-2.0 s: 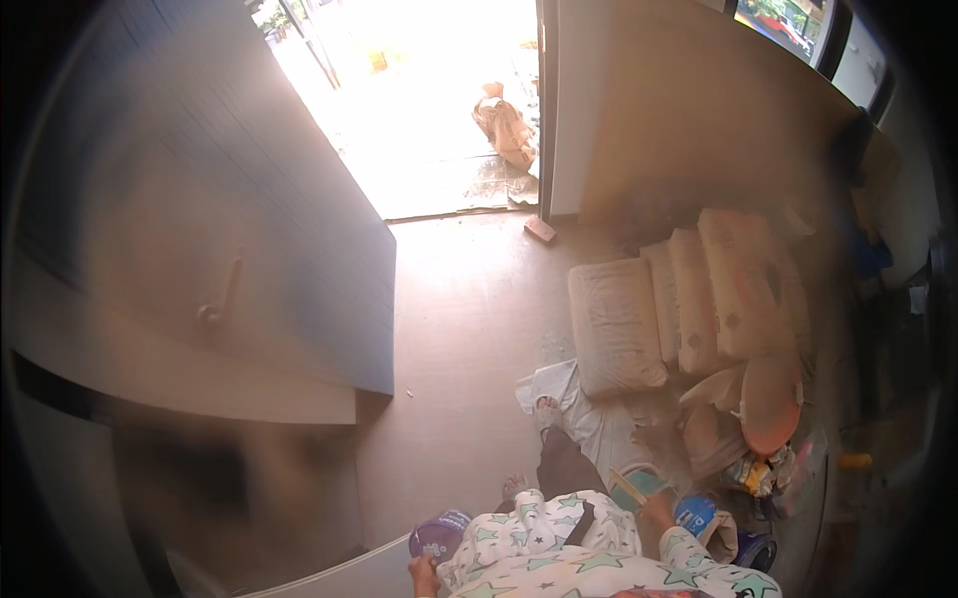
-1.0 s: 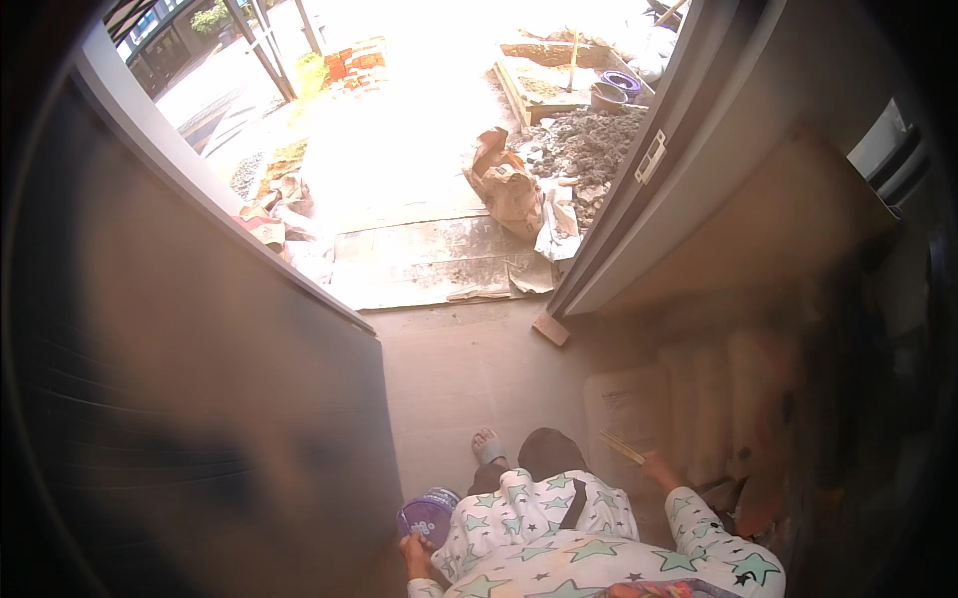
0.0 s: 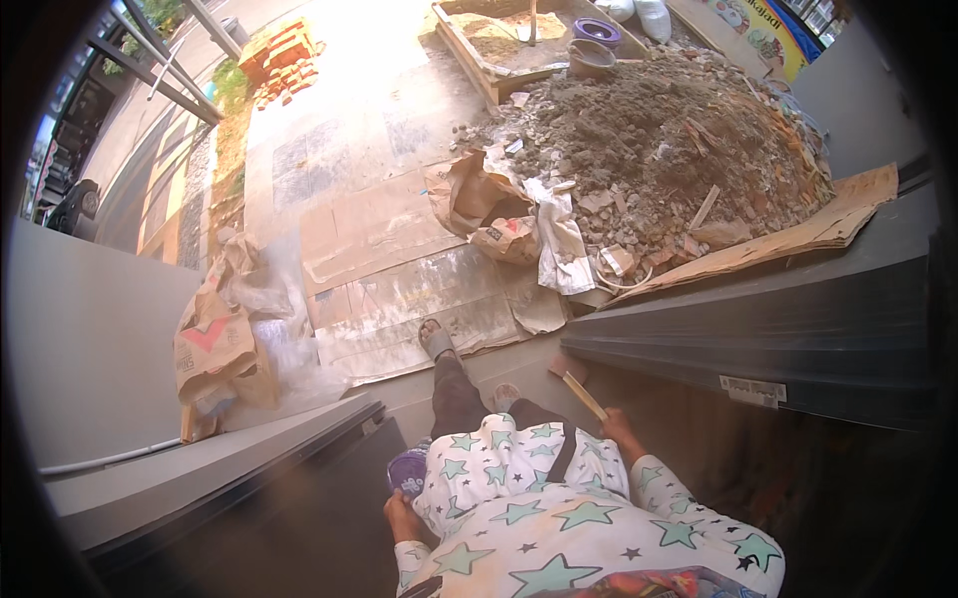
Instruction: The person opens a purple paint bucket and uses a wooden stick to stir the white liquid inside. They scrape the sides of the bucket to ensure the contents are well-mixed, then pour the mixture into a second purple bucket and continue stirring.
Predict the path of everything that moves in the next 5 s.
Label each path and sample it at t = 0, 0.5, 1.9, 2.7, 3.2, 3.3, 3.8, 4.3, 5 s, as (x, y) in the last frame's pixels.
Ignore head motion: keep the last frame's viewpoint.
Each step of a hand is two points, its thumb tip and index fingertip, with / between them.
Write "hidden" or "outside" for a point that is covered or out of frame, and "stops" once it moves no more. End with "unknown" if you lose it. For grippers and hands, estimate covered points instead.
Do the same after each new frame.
small purple paint bucket: (413, 468) (368, 402) (312, 195) (376, 87) (433, 46) (434, 42) (411, 51) (371, 82) (362, 103)
purple bucket lid: (410, 474) (362, 409) (300, 196) (366, 83) (423, 40) (425, 37) (403, 47) (366, 81) (355, 104)
wooden stirring stick: (587, 398) (592, 310) (534, 185) (495, 214) (558, 199) (567, 195) (574, 195) (554, 89) (569, 56)
left hand: (400, 491)/(402, 494) (354, 420)/(357, 424) (285, 194)/(284, 196) (357, 75)/(354, 78) (410, 27)/(408, 32) (411, 23)/(411, 28) (394, 36)/(390, 39) (359, 78)/(358, 79) (344, 104)/(344, 104)
right hand: (601, 423)/(600, 419) (600, 339)/(594, 337) (523, 205)/(522, 203) (468, 226)/(470, 223) (531, 206)/(533, 204) (541, 201)/(541, 202) (547, 200)/(548, 201) (534, 99)/(535, 100) (567, 60)/(568, 65)

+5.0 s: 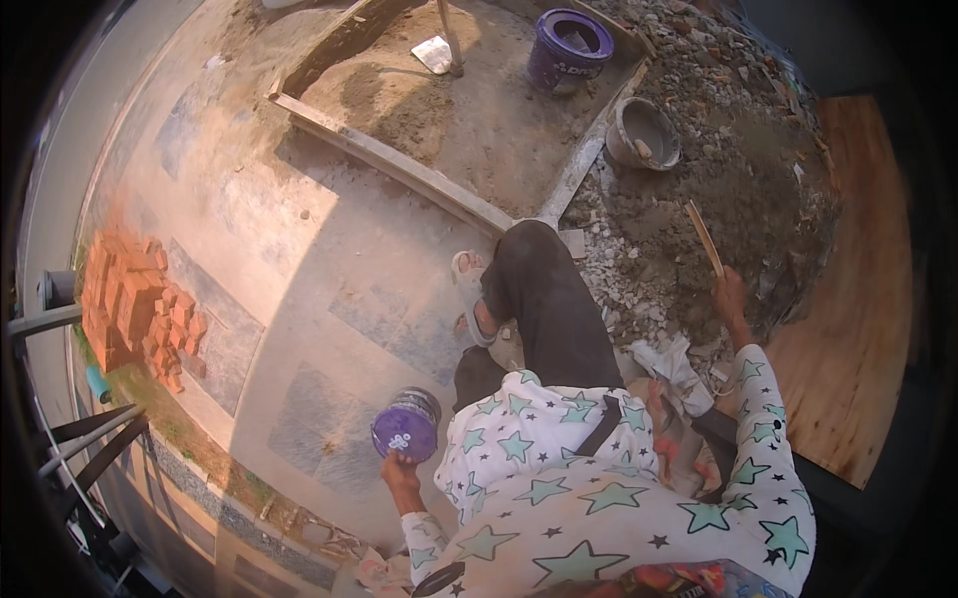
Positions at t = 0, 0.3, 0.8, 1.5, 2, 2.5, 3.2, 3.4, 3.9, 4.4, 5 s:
small purple paint bucket: (409, 425) (414, 413) (404, 386) (404, 78) outside outside outside outside outside outside outside
purple bucket lid: (404, 435) (410, 422) (403, 390) (382, 94) outside outside outside outside outside outside outside
wooden stirring stick: (705, 241) (715, 145) (693, 133) (716, 84) (663, 41) (608, 113) (631, 35) outside outside outside outside
left hand: (390, 448)/(395, 451) (396, 435)/(400, 438) (388, 386)/(394, 392) (367, 67)/(367, 76) outside outside outside outside outside outside outside
right hand: (722, 275)/(717, 275) (734, 186)/(726, 183) (707, 170)/(701, 169) (723, 106)/(718, 105) (676, 58)/(670, 59) (609, 123)/(603, 123) (626, 37)/(622, 38) (610, 0)/(606, 0) outside outside outside

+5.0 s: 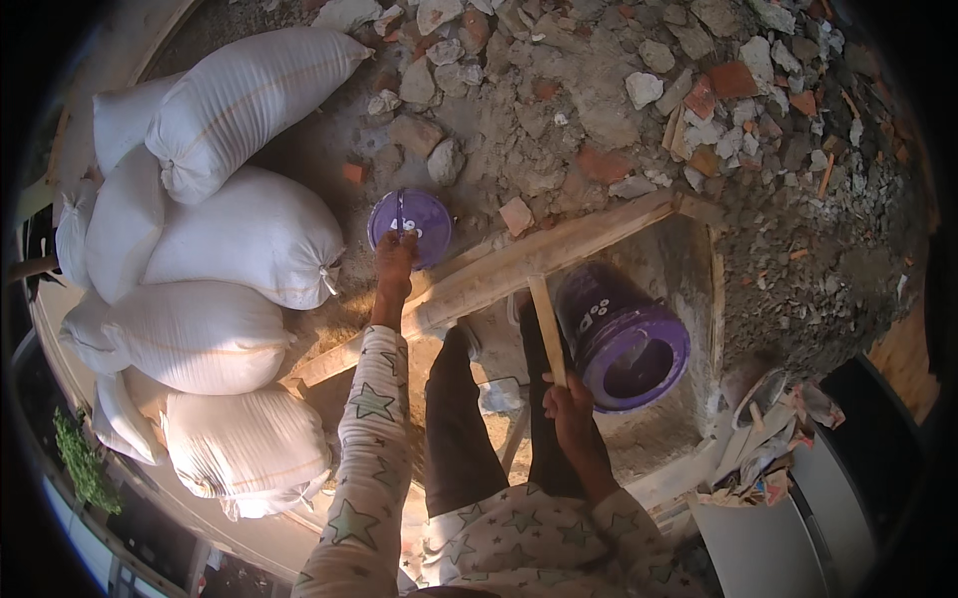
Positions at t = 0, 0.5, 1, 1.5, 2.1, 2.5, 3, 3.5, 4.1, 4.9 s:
small purple paint bucket: (410, 232) (409, 224) (409, 224) (409, 224) (409, 224) (412, 217) (424, 167) (419, 195) (411, 220) (415, 198)
purple bucket lid: (410, 229) (414, 222) (411, 225) (474, 225) stops
left hand: (412, 232)/(408, 233) (371, 228)/(370, 234) (399, 250)/(372, 243) (434, 223)/(421, 222) (410, 262)/(405, 263) (400, 251)/(393, 255) (405, 187)/(397, 193) (407, 226)/(396, 222) (399, 253)/(392, 256) (398, 229)/(385, 220)

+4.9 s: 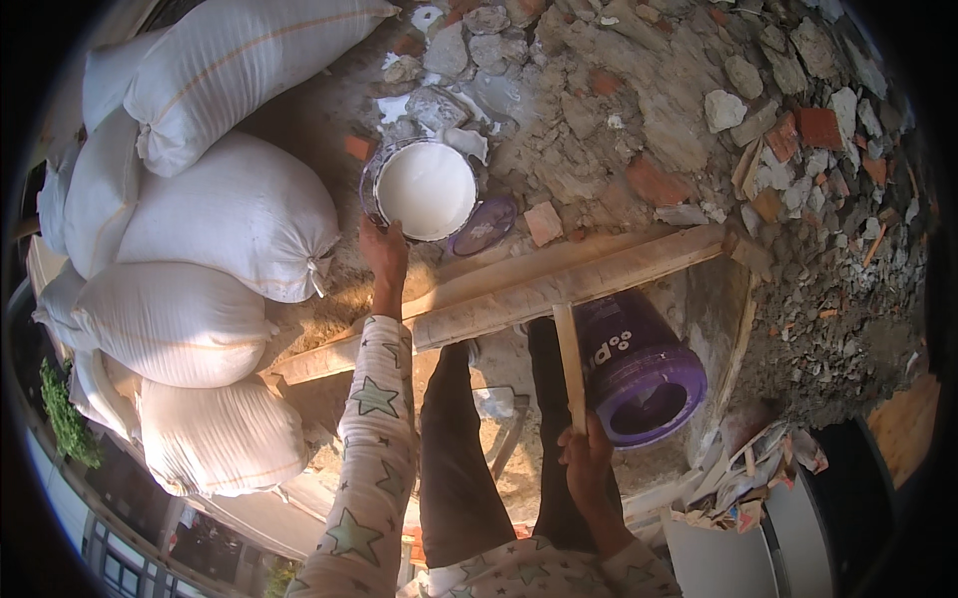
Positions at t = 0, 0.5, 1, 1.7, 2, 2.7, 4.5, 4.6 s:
wooden stirring stick: (570, 369) (460, 214) (405, 170) (419, 213) (398, 182) (428, 218) (441, 217) (436, 222)
left hand: (398, 222)/(384, 211) (412, 282)/(389, 271) (429, 321)/(418, 309) (413, 318)/(407, 306) (410, 315)/(407, 305) (422, 316)/(416, 305) stops
right hand: (576, 433)/(571, 409) (532, 253)/(506, 220) (436, 170)/(424, 162) (425, 207)/(423, 207) (419, 180)/(420, 178) (443, 202)/(440, 206) (454, 198)/(451, 200) (451, 200)/(447, 202)

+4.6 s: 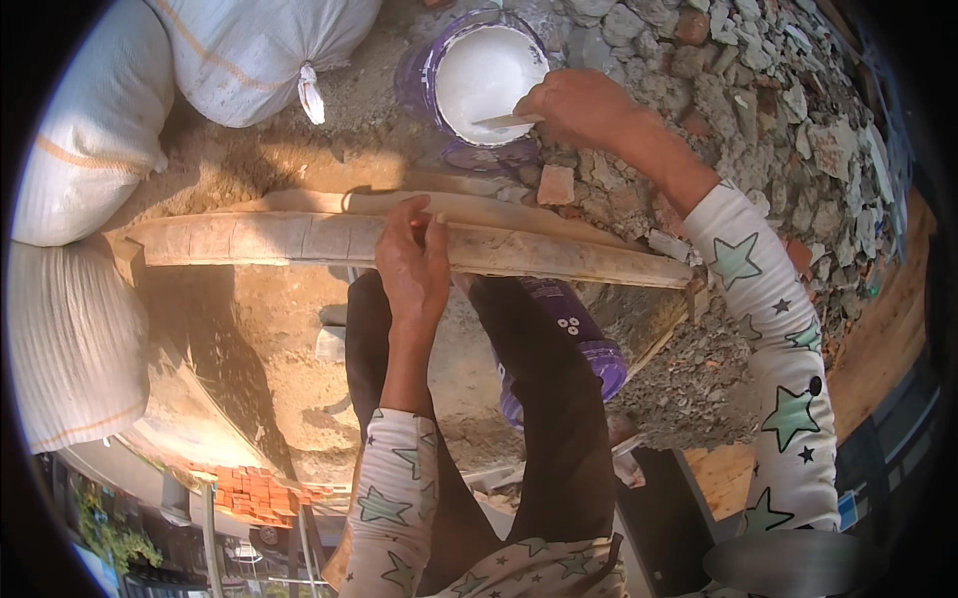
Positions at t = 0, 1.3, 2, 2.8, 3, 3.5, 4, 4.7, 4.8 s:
wooden stirring stick: (509, 121) (514, 124) (525, 73) (553, 95) (551, 71) (509, 45) (520, 107) (458, 92) (451, 87)
right hand: (554, 113)/(538, 111) (569, 119)/(542, 116) (583, 113)/(566, 91) (626, 144)/(588, 104) (627, 133)/(590, 91) (570, 87)/(547, 57) (561, 124)/(540, 109) (491, 118)/(479, 101) (485, 114)/(473, 102)

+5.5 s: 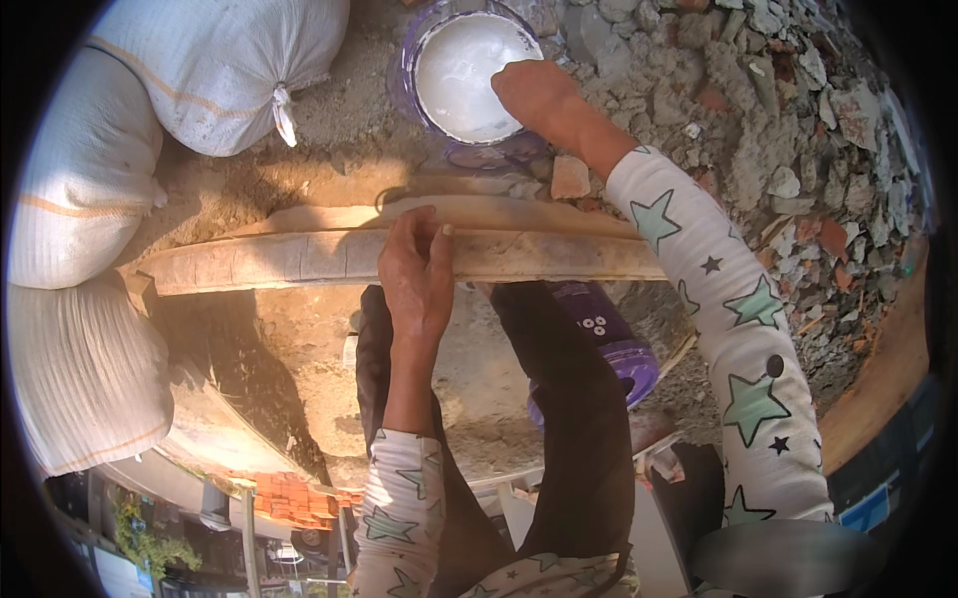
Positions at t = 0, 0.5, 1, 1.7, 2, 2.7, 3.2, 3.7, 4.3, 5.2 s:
wooden stirring stick: (495, 82) (481, 55) (445, 96) (505, 85) (439, 62) (475, 113) (519, 59) (466, 93) (473, 125) (488, 48)
right hand: (518, 93)/(513, 90) (508, 72)/(487, 54) (469, 101)/(457, 105) (520, 99)/(512, 98) (480, 80)/(473, 80) (505, 113)/(493, 112) (552, 78)/(546, 79) (522, 111)/(487, 98) (531, 138)/(521, 136) (510, 66)/(503, 63)

